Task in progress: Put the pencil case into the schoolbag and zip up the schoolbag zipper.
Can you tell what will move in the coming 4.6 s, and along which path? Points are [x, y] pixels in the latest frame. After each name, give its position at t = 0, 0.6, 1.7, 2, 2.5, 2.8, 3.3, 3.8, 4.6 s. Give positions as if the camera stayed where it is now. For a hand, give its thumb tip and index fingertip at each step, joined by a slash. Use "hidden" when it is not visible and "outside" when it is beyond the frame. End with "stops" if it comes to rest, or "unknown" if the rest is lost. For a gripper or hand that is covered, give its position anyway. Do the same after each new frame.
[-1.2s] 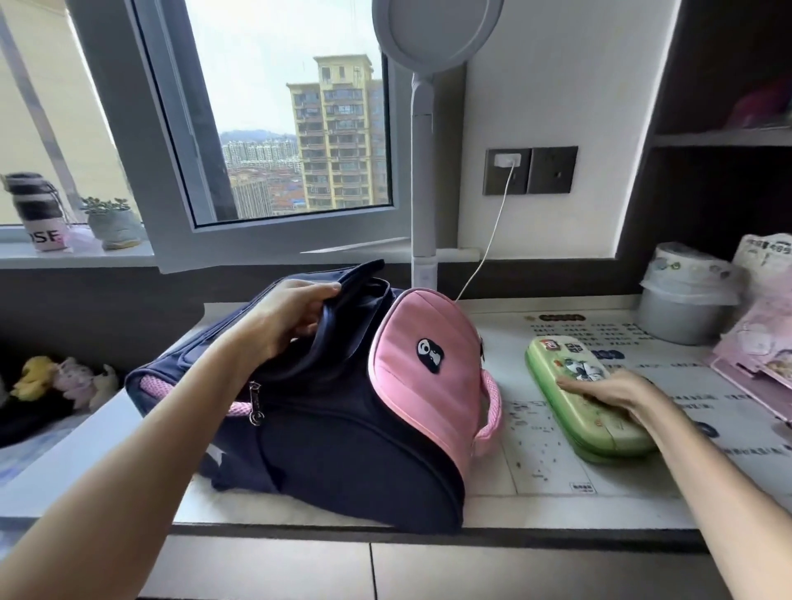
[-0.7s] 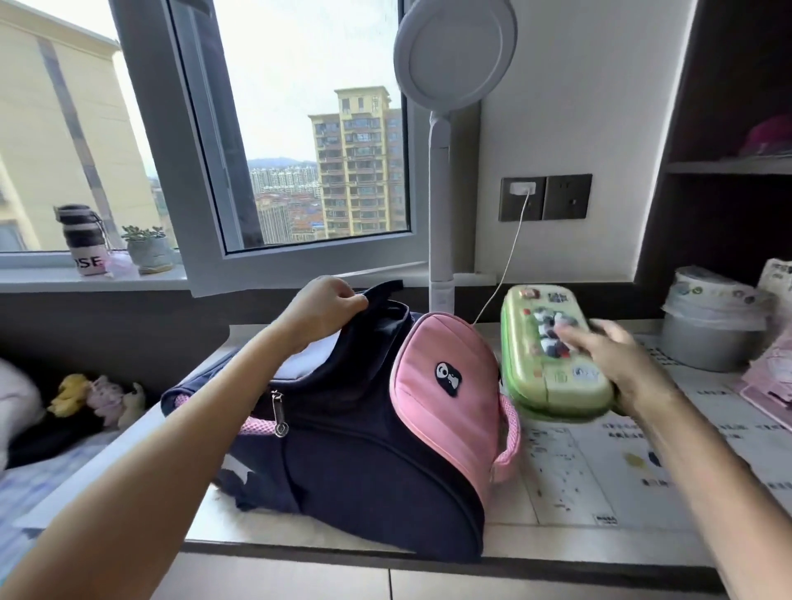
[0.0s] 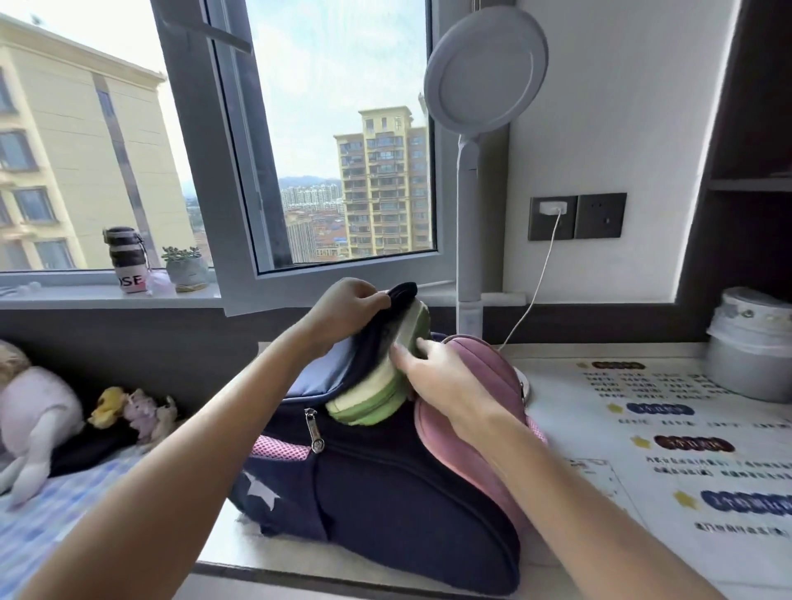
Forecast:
green pencil case: [381, 369] [340, 427] hidden hidden hidden hidden hidden hidden hidden
navy and pink schoolbag: [381, 455] [370, 445] [365, 443] [360, 441] [364, 447] [365, 446] [369, 442] [373, 422] [326, 415]
left hand: [389, 299]/[373, 314] [404, 342]/[387, 354] [291, 418]/[297, 397] [302, 423]/[310, 399] [287, 411]/[305, 401] [403, 421]/[383, 365] [402, 397]/[397, 381] [401, 391]/[407, 375] [236, 379]/[218, 389]
right hand: [385, 338]/[389, 348] [360, 423]/[372, 388] [313, 465]/[318, 470] [338, 442]/[329, 460] [403, 397]/[421, 399] [414, 382]/[425, 387] [433, 329]/[442, 329] [406, 317]/[412, 304] [407, 357]/[427, 315]

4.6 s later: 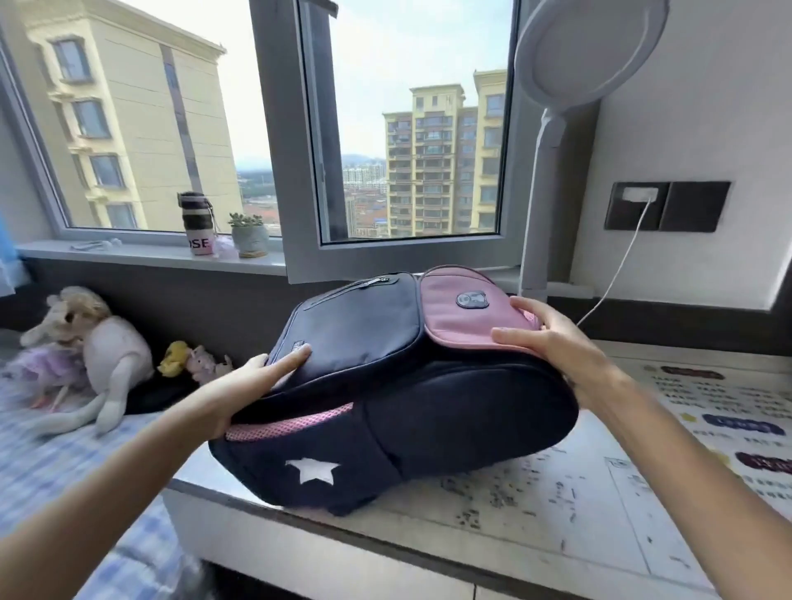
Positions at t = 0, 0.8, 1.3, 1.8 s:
navy and pink schoolbag: [394, 386] [326, 314] [320, 319] [319, 333]
left hand: [312, 342]/[288, 351] [359, 363]/[352, 393] [261, 303]/[201, 286] [263, 275]/[208, 294]
right hand: [484, 337]/[501, 297] [362, 239]/[350, 204] [378, 295]/[418, 259] [408, 291]/[398, 309]

